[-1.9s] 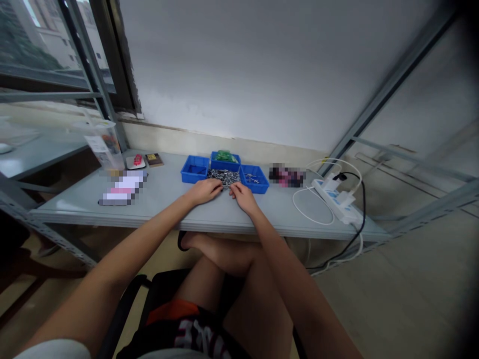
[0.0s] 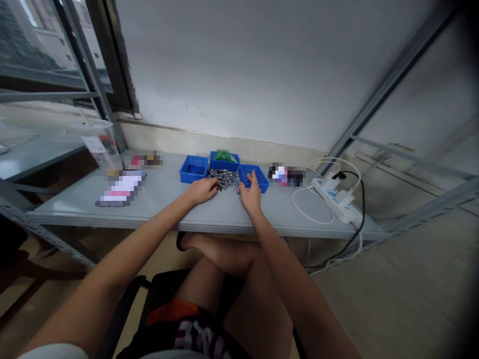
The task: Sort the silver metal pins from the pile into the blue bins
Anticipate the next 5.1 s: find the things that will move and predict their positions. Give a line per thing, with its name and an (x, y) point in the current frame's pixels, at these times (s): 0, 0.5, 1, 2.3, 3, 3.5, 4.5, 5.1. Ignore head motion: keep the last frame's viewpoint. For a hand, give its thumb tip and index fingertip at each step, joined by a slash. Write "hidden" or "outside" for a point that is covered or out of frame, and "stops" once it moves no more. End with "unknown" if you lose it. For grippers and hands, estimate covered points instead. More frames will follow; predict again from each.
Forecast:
right hand: (241, 183)/(250, 169) (241, 187)/(243, 180) (246, 187)/(238, 173) (242, 186)/(244, 179) (241, 183)/(240, 180) (241, 183)/(241, 178) (230, 191)/(225, 187) (226, 194)/(223, 192)

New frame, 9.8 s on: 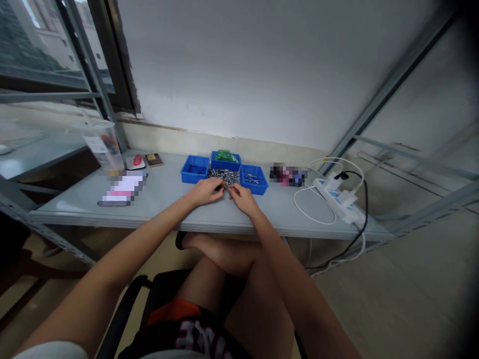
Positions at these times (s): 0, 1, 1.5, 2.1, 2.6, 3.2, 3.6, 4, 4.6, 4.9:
left hand: (222, 191)/(226, 188) (223, 194)/(223, 193) (221, 192)/(221, 191) (222, 191)/(222, 190) (215, 179)/(213, 180) (219, 192)/(217, 192) (217, 190)/(217, 189) stops

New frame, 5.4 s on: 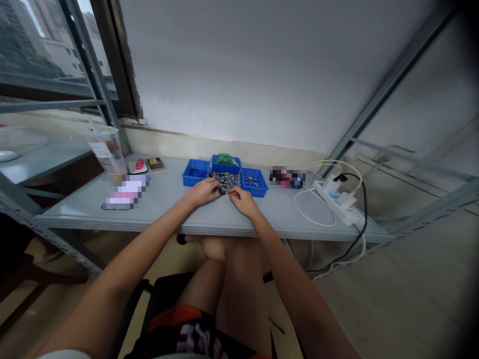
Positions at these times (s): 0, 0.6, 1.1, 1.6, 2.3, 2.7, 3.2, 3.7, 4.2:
left hand: (217, 191)/(218, 191) (221, 200)/(223, 200) (222, 197)/(222, 199) (222, 196)/(222, 197) (223, 195)/(224, 195) (222, 196)/(223, 196) (221, 201)/(222, 200) (222, 204)/(223, 203) (222, 202)/(221, 204)

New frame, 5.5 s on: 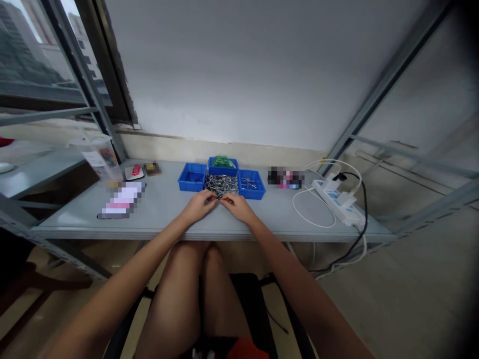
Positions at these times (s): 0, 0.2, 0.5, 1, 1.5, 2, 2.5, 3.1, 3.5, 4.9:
left hand: (217, 202)/(218, 201) (219, 203)/(221, 202) (217, 204)/(218, 202) (218, 208)/(219, 207) (218, 210)/(220, 208) (218, 209)/(219, 208) (215, 203)/(216, 202) (217, 205)/(217, 204) (216, 202)/(218, 201) (202, 190)/(203, 188)

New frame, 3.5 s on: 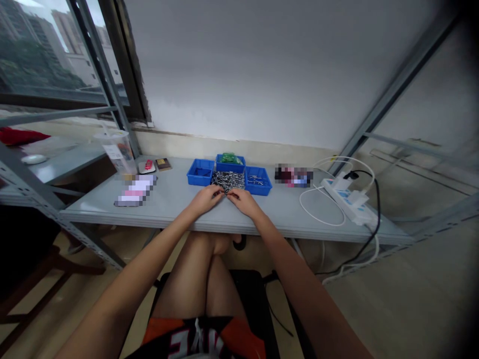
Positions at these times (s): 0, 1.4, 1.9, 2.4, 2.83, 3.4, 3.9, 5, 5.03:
left hand: (223, 195)/(225, 194) (210, 183)/(211, 181) (220, 195)/(221, 193) (223, 192)/(225, 192) (223, 193)/(223, 194) (221, 196)/(222, 197) (223, 198)/(224, 199) stops

